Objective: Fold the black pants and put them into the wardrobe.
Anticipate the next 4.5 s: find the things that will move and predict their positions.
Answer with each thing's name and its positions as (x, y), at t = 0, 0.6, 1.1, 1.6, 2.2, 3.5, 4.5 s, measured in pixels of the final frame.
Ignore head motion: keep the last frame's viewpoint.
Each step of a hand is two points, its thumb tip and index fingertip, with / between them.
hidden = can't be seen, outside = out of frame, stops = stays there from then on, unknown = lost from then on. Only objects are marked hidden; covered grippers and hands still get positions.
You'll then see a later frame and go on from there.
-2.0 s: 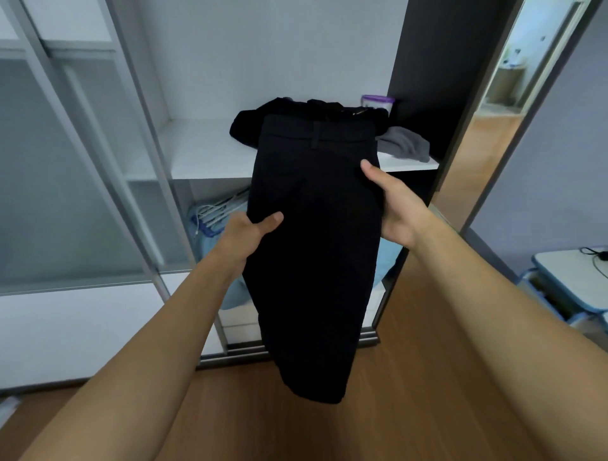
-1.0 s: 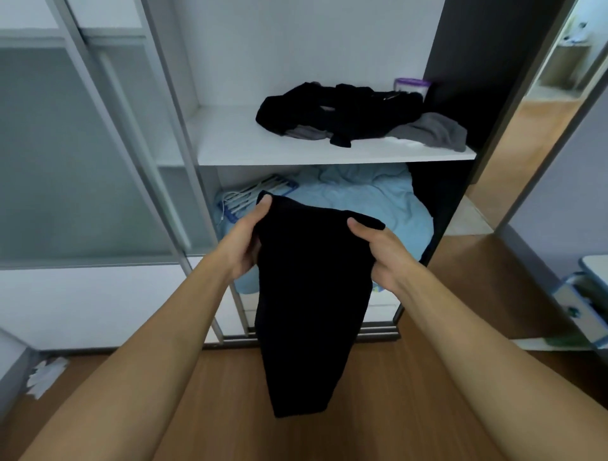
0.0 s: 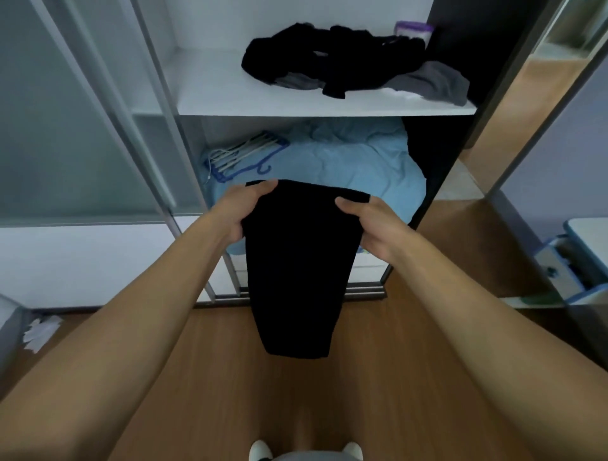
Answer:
plain black pants: (299, 261) (293, 265) (293, 251) (285, 241) (314, 225) (273, 227) (267, 236)
left hand: (279, 182)/(281, 194) (273, 202)/(268, 204) (261, 188)/(247, 179) (254, 182)/(256, 162) (272, 190)/(266, 167) (248, 122)/(255, 140) (240, 155)/(211, 128)
right hand: (334, 200)/(326, 197) (323, 211)/(321, 210) (327, 202)/(336, 207) (330, 204)/(336, 201) (319, 148)/(336, 143) (319, 157)/(313, 167) (308, 176)/(312, 155)

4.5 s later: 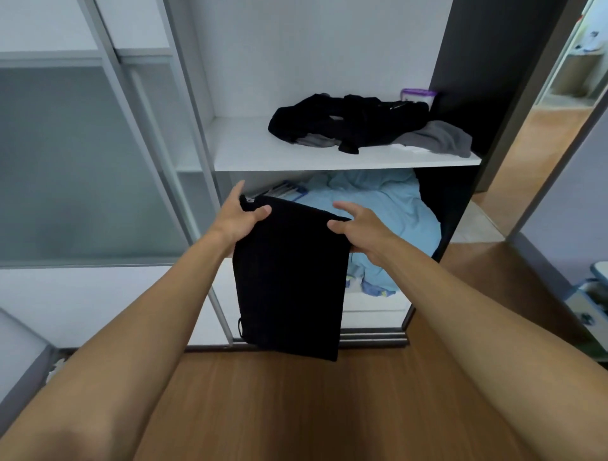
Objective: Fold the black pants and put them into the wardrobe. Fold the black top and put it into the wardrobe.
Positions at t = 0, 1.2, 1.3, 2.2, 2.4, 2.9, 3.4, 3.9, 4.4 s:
plain black pants: (291, 276) (283, 295) (275, 292) (287, 108) (268, 76) (253, 146) (237, 149) (229, 151) (220, 144)
black pants with striped trim: (315, 117) (315, 117) (315, 117) (315, 117) (315, 117) (315, 117) (315, 117) (315, 117) (305, 106)
left hand: (270, 205)/(246, 184) (259, 275)/(261, 263) (256, 270)/(252, 263) (269, 129)/(281, 109) (243, 108)/(263, 85) (233, 149)/(230, 143) (228, 137)/(226, 133) (229, 138)/(228, 127) (279, 116)/(275, 123)
right hand: (328, 223)/(331, 205) (275, 258)/(296, 248) (275, 251)/(293, 241) (311, 93)/(293, 96) (292, 74)/(273, 73) (266, 135)/(275, 139) (256, 129)/(259, 144) (255, 124)/(263, 131) (308, 102)/(307, 106)

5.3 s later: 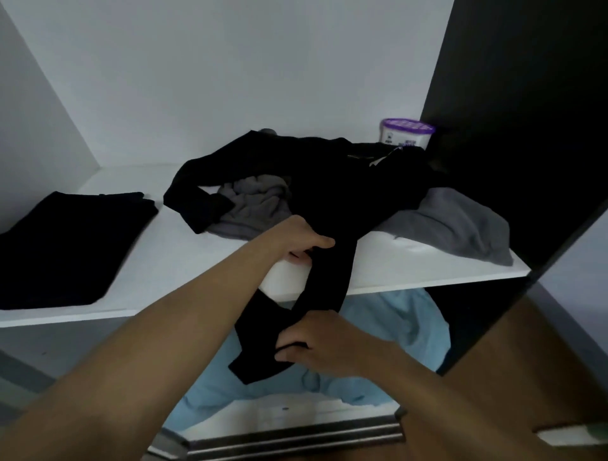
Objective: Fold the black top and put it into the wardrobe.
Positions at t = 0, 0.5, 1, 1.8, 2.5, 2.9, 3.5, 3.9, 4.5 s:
black pants with striped trim: (323, 204) (323, 215) (285, 248) (260, 368) outside outside outside outside outside
left hand: (335, 243)/(324, 244) (305, 207)/(307, 217) (234, 208)/(267, 235) (198, 416)/(222, 394) outside outside outside outside outside
right hand: (274, 349)/(281, 357) (363, 233)/(357, 244) (282, 232)/(286, 216) (292, 359)/(348, 321) outside outside outside outside outside

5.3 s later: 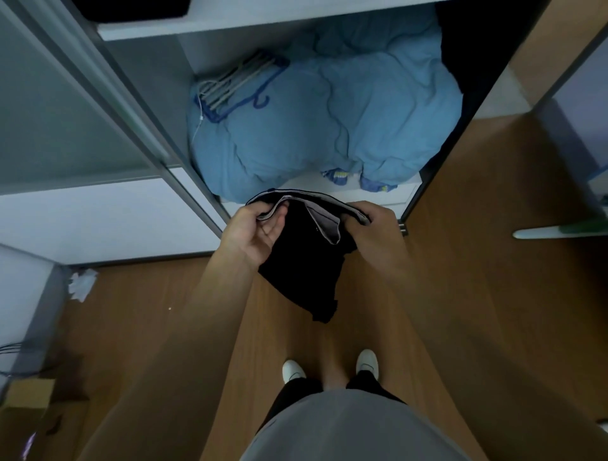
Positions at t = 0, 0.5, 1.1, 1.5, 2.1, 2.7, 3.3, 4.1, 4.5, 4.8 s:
black pants with striped trim: (304, 252) (315, 248) (321, 225) (331, 199) (315, 179) (321, 239) (328, 264) (320, 247) (321, 250) (321, 257)
left hand: (274, 207)/(277, 198) (295, 200)/(301, 198) (271, 159)/(286, 173) (280, 173)/(276, 145) (265, 100)/(282, 123) (285, 174)/(296, 177) (281, 230)/(287, 225) (266, 195)/(271, 200) (265, 209)/(260, 209) (272, 221)/(247, 198)
right hand: (348, 216)/(337, 213) (346, 203)/(337, 200) (361, 178)/(359, 178) (343, 118)/(337, 117) (358, 146)/(348, 152) (356, 212)/(345, 209) (359, 195)/(348, 201) (356, 206)/(350, 203) (347, 214)/(347, 213) (355, 218)/(351, 218)

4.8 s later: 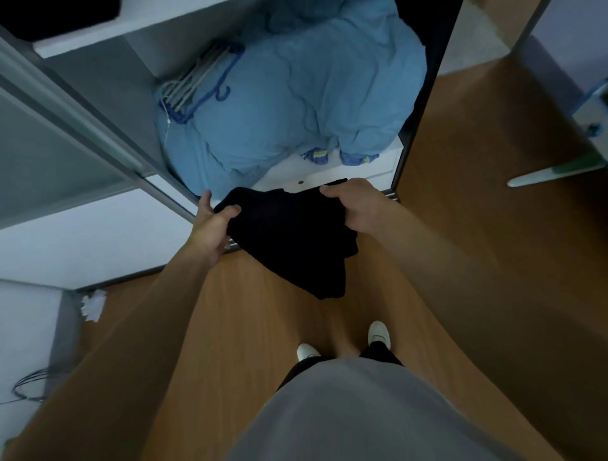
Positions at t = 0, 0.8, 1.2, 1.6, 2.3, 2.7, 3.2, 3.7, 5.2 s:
black pants with striped trim: (295, 236) (291, 254) (288, 258) (294, 261) (271, 208) (285, 209) (296, 206) (273, 214) (279, 264)
left hand: (239, 209)/(214, 191) (252, 236)/(246, 208) (234, 245)/(225, 229) (246, 230)/(247, 235) (188, 140)/(181, 121) (229, 176)/(238, 172) (228, 155)/(246, 155) (190, 144)/(221, 160) (233, 277)/(224, 233)
right hand: (319, 191)/(317, 192) (318, 232)/(318, 225) (300, 223)/(303, 219) (283, 209)/(281, 211) (258, 182)/(247, 185) (281, 137)/(268, 153) (291, 109)/(278, 126) (286, 168)/(285, 167) (266, 235)/(273, 232)

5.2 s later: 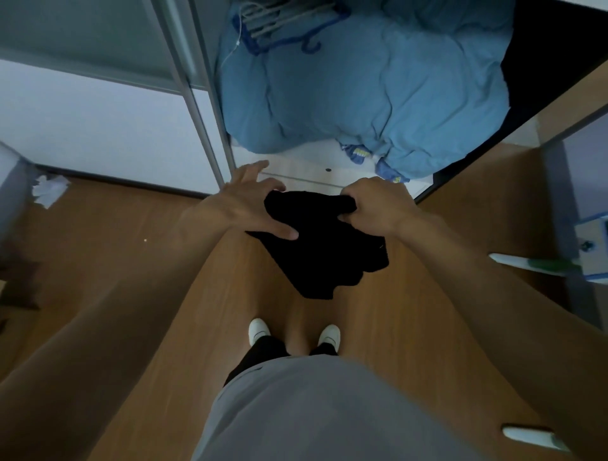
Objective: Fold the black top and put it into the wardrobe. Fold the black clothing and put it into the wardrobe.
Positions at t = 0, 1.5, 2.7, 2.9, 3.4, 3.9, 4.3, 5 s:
black pants with striped trim: (323, 242) outside outside outside stops
left hand: (296, 238)/(287, 189) outside outside outside outside outside outside outside
right hand: (341, 212)/(347, 213) outside outside outside outside outside outside outside

